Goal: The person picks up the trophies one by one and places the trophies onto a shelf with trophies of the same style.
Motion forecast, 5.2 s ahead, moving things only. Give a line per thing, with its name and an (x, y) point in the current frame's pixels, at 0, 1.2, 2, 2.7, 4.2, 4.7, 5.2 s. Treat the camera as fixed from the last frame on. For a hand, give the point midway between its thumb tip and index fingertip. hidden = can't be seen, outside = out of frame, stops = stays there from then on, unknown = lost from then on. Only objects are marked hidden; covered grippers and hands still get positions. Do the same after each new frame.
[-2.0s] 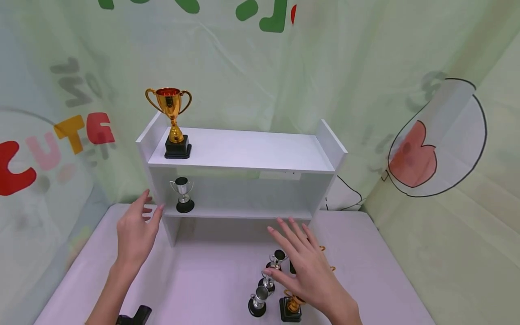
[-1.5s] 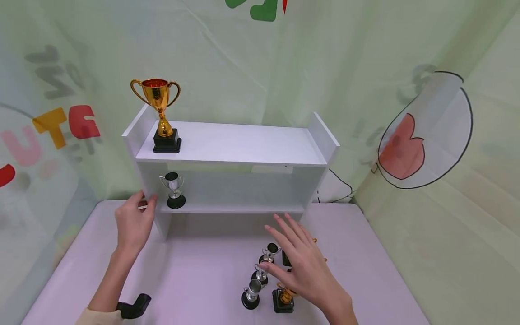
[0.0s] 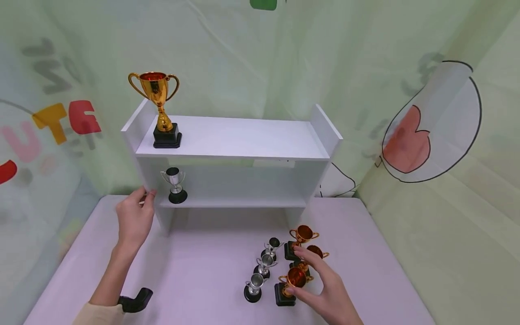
gold trophy with black base: (291, 286) (291, 286) (291, 287) (294, 286) (283, 222) (266, 197) (249, 161)
right hand: (300, 266) (302, 275) (303, 276) (307, 274) (299, 211) (284, 182) (265, 145)

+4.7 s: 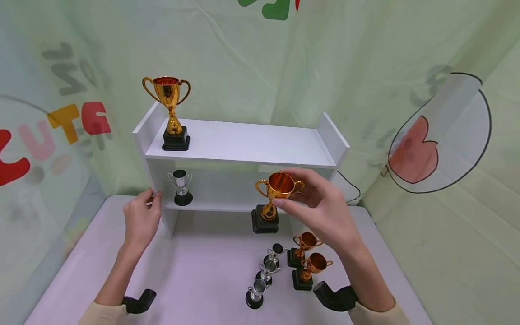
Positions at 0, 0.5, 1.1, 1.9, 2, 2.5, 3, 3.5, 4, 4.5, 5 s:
gold trophy with black base: (273, 201) (258, 166) (234, 124) (225, 115) stops
right hand: (291, 188) (273, 150) (245, 104) (236, 93) (235, 93) (230, 92) (247, 97) (287, 115) (308, 162) (318, 207) (322, 226)

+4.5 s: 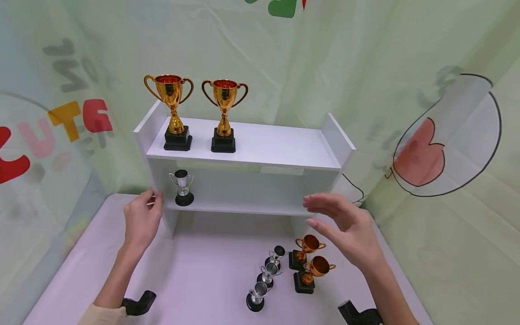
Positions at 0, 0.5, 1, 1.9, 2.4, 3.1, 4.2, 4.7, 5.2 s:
right hand: (322, 210) (326, 230) (326, 239) (332, 254) (329, 257) (327, 258) stops

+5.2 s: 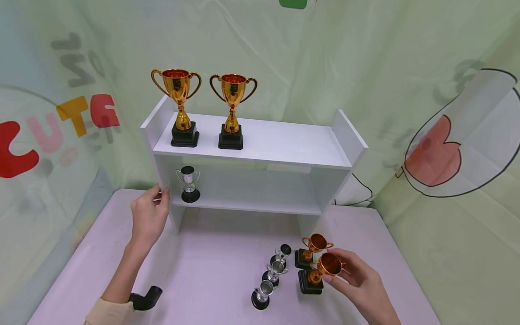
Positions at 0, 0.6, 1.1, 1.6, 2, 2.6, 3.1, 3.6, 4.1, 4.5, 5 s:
gold trophy with black base: (320, 273) (319, 254) (310, 235) (302, 209) (304, 183) (295, 141) (290, 124) (279, 115) stops
right hand: (336, 262) (335, 242) (325, 223) (318, 194) (320, 164) (311, 116) (304, 97) (293, 90) (294, 91) (301, 97) (320, 107)

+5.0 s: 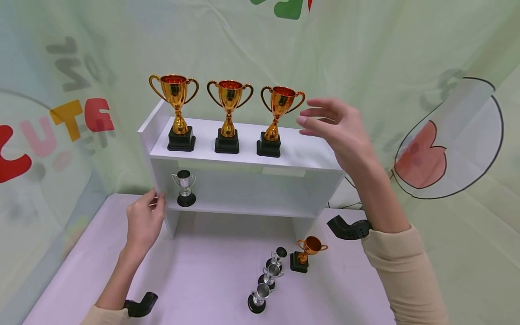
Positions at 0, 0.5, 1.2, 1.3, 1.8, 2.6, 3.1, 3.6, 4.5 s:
right hand: (314, 112) (327, 142) (326, 200) (326, 203) (322, 219) (330, 232) (327, 238) (322, 241) (321, 242)

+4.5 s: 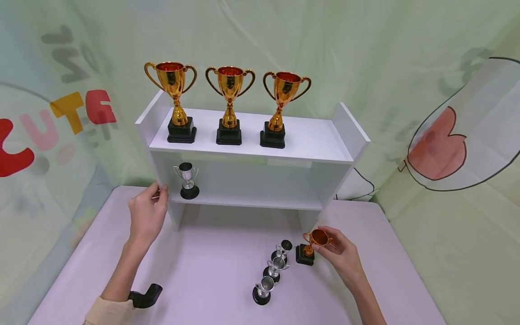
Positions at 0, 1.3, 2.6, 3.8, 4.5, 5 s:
gold trophy with black base: (312, 246) (324, 243) (329, 200) (338, 117) (333, 114) (332, 113)
right hand: (328, 237) (343, 229) (350, 177) (362, 89) (354, 87) (351, 87)

